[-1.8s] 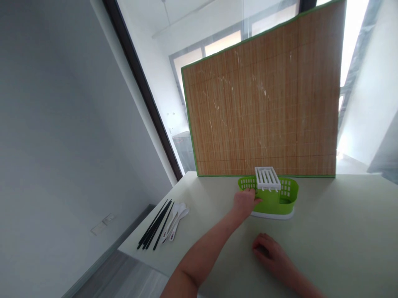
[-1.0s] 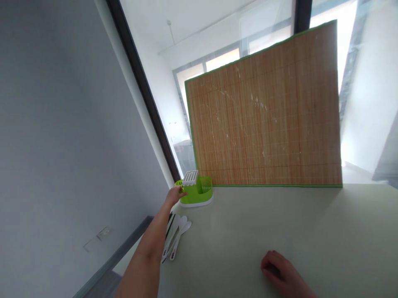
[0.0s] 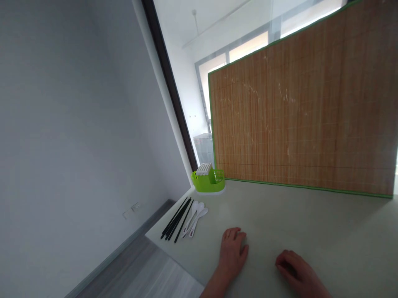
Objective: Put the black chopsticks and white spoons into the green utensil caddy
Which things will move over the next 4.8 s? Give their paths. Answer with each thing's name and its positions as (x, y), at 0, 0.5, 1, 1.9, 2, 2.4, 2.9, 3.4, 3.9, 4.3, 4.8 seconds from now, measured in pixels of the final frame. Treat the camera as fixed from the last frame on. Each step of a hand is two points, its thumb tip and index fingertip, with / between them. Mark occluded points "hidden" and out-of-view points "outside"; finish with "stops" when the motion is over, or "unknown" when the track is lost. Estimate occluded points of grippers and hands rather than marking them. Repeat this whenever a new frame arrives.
bunch of white spoons: (195, 217) (195, 217) (197, 214) (315, 238) (325, 241) (334, 254) outside outside stops
bunch of black chopsticks: (177, 219) (177, 219) (177, 219) (177, 219) (177, 219) (177, 219) (177, 219) (184, 210) (184, 212) (192, 211) (275, 227)
left hand: (246, 247)/(248, 235) (224, 233)/(223, 220) (193, 222)/(193, 219) (302, 245)/(300, 231) (313, 249)/(309, 235) (348, 286)/(346, 268) outside/(337, 271) (190, 220)/(182, 208) (181, 220)/(181, 217) (192, 213)/(192, 209) (274, 225)/(275, 232)
right hand: (279, 264)/(279, 270) (280, 267)/(279, 271) (280, 266)/(279, 269) (322, 243)/(323, 230) (326, 245)/(325, 235) (343, 245)/(333, 236) (327, 249)/(326, 239) (319, 248)/(316, 235) (317, 249)/(312, 241) stops

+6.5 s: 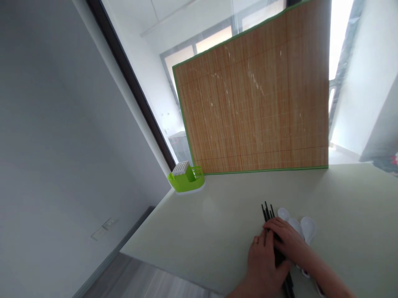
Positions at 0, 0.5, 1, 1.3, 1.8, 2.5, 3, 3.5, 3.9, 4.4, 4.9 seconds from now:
green utensil caddy: (186, 180) (186, 180) (195, 181) (223, 180) (259, 181) (270, 185) stops
left hand: (284, 259)/(270, 229) (193, 166)/(187, 162) (201, 170)/(196, 166) (222, 165)/(216, 160) (268, 168)/(260, 159) (283, 188)/(275, 170) outside (287, 268)/(283, 255) (260, 219)/(260, 224) (260, 223)/(261, 227) (260, 223)/(261, 227)
right hand: (272, 235)/(263, 228) (269, 232)/(262, 229) (266, 239)/(262, 240) (265, 239)/(262, 240) (265, 239)/(262, 240) (264, 238)/(260, 241) (268, 228)/(265, 231) (271, 225)/(269, 229) (273, 234)/(274, 231) (282, 237)/(277, 229) (283, 229)/(278, 230)

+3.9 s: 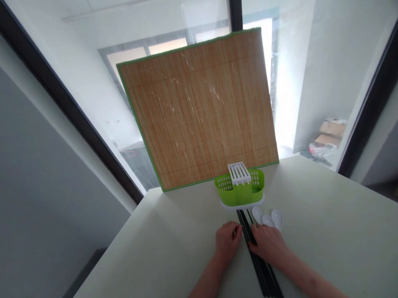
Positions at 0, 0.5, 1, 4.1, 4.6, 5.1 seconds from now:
pair of black chopsticks: hidden (270, 261) (270, 261) (238, 221) (231, 214) (213, 160)
left hand: (240, 227)/(241, 231) (241, 231)/(243, 235) (241, 231)/(242, 235) (240, 228)/(243, 227) (235, 222)/(237, 220) (217, 166)/(216, 164)
right hand: (254, 239)/(254, 235) (262, 238)/(256, 231) (261, 230)/(257, 232) unknown

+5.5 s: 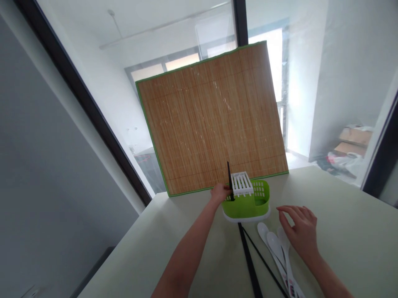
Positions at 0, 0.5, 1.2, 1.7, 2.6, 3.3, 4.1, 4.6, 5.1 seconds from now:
bunch of black chopsticks: (252, 263) (252, 263) (252, 263) (253, 267) (255, 267) (261, 272) stops
pair of black chopsticks: hidden hidden hidden hidden hidden (237, 240) (219, 218) (223, 178) (227, 182)
left hand: (232, 192)/(231, 190) (232, 192)/(230, 193) (218, 196)/(218, 191) (226, 230)/(230, 222) (233, 236)/(237, 234) (235, 237)/(239, 230) (221, 216)/(222, 212) (222, 173)/(220, 174) unknown
right hand: (282, 214)/(278, 210) (280, 216)/(277, 214) (267, 227)/(266, 229) (258, 266)/(258, 267) (261, 265)/(257, 264) (240, 247)/(241, 253) (246, 235)/(245, 237) (268, 217)/(267, 217) (266, 218)/(265, 220)

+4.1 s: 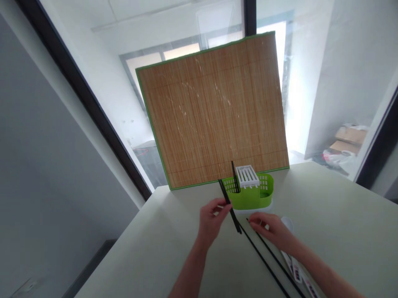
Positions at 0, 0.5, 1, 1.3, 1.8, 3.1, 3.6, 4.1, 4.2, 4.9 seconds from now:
bunch of black chopsticks: (269, 260) (269, 260) (269, 260) (269, 260) (268, 258) (258, 225) (248, 227) (244, 224) (239, 211) (230, 175)
pair of black chopsticks: (230, 207) (228, 171) (231, 175) stops
left hand: (231, 205)/(231, 203) (227, 166)/(224, 167) unknown
right hand: (254, 224)/(252, 226) (273, 208)/(271, 208) (271, 209)/(269, 210) (269, 211)/(267, 213) (256, 240)/(260, 238) (255, 232)/(251, 227) unknown

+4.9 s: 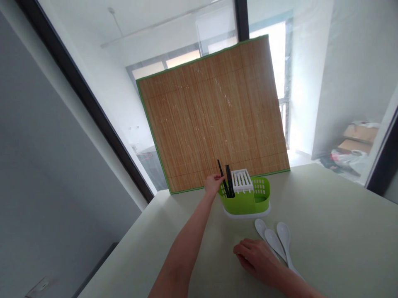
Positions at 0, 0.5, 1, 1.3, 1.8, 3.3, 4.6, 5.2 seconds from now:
white plastic spoon: (265, 234) (265, 234) (265, 234) (266, 238) (268, 244) (219, 177) (223, 185) (223, 185)
left hand: (224, 177)/(222, 177) (227, 181)/(225, 179) (222, 181)/(223, 180) (211, 193)/(210, 189) (231, 229)/(232, 223) (214, 168)/(214, 168) (216, 182)/(213, 177) (233, 222)/(235, 216)
right hand: (241, 254)/(238, 257) (242, 253)/(241, 258) (243, 253)/(242, 258) (253, 239)/(249, 231) (263, 229)/(263, 230) (268, 223)/(269, 219) (269, 227)/(269, 229) (274, 236)/(273, 236)

